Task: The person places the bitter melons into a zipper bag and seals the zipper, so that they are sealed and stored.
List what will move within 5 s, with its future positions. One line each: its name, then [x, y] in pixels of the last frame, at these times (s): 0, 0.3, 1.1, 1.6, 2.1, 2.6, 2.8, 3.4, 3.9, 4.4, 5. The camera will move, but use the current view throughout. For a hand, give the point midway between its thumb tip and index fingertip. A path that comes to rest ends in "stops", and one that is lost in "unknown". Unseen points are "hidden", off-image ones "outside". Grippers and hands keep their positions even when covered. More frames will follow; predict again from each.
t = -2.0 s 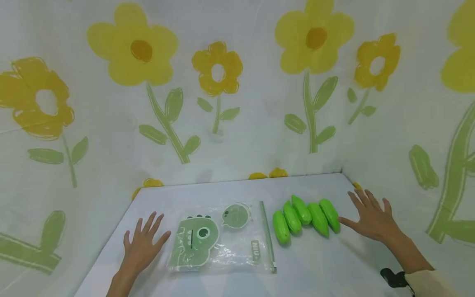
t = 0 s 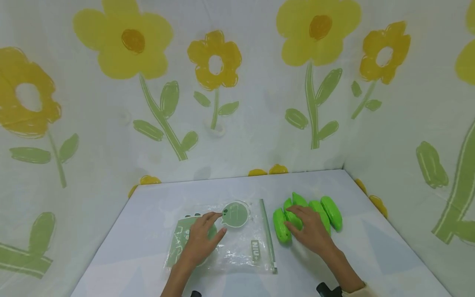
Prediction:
green bitter melon: [281, 226] [281, 226] [281, 226] [283, 217] stops
left hand: [222, 222] [230, 223] [246, 226] [247, 227] [245, 228] [246, 229] [246, 230] [252, 231] stops
right hand: [285, 218] [277, 221] [258, 235] [267, 229] [274, 235] [268, 237] [270, 237] [262, 235] [257, 235] [260, 235] [262, 235]

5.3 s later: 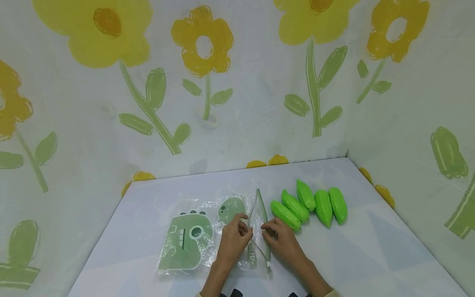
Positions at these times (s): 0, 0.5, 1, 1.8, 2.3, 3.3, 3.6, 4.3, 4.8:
left hand: [249, 225] [244, 229] [237, 228] [227, 223] stops
right hand: [261, 233] [261, 235] [261, 235] [261, 235] [260, 236] [289, 217] [291, 220] stops

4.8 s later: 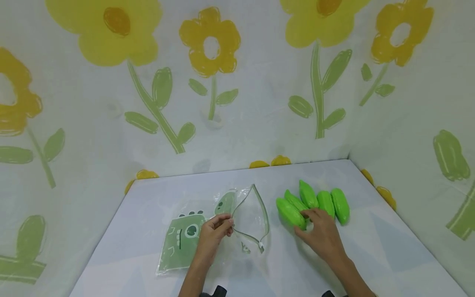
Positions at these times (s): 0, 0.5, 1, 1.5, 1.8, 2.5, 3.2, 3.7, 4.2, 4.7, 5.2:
green bitter melon: [291, 214] [286, 211] [278, 211] [268, 212] [263, 214] [252, 217] [246, 221] [242, 224] stops
right hand: [297, 223] [293, 221] [285, 219] [274, 221] [269, 221] [257, 222] [250, 227] [247, 232] [274, 212] [296, 201] [294, 204]

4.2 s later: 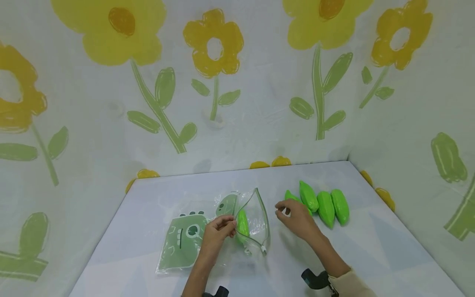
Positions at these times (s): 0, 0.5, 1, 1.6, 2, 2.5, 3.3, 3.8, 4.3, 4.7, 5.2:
green bitter melon: [293, 200] [293, 200] [296, 206] [294, 204] [294, 206] [290, 207] [276, 215] [265, 219] [258, 218] [256, 220] [253, 223]
right hand: [275, 212] [296, 201] [294, 204] [296, 206] [296, 208] [292, 210] [276, 215] [266, 217] [259, 215] [257, 219] [253, 221]

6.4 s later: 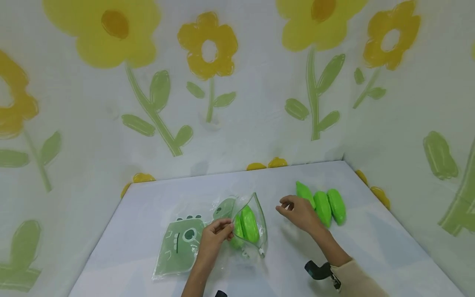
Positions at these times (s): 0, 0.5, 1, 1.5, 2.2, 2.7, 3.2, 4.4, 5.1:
green bitter melon: [304, 194] [304, 194] [304, 196] [302, 196] [295, 193] [280, 207] [268, 217] [253, 221] [249, 225]
right hand: [278, 207] [299, 195] [305, 191] [304, 194] [296, 191] [278, 206] [267, 215] [252, 217] [248, 221]

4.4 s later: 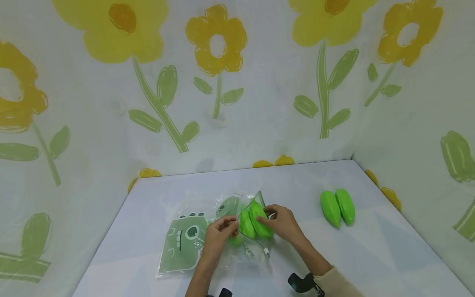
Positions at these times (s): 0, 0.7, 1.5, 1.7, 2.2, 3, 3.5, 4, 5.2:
green bitter melon: [260, 220] [257, 224] [245, 225] stops
green bitter melon: [330, 209] [330, 209] [330, 209] [330, 209] [330, 209] [330, 209] [334, 207] [329, 206] [305, 210]
right hand: [259, 216] [255, 220] [246, 224] [244, 225] [249, 221] [313, 198] [331, 205] [327, 207] [301, 208]

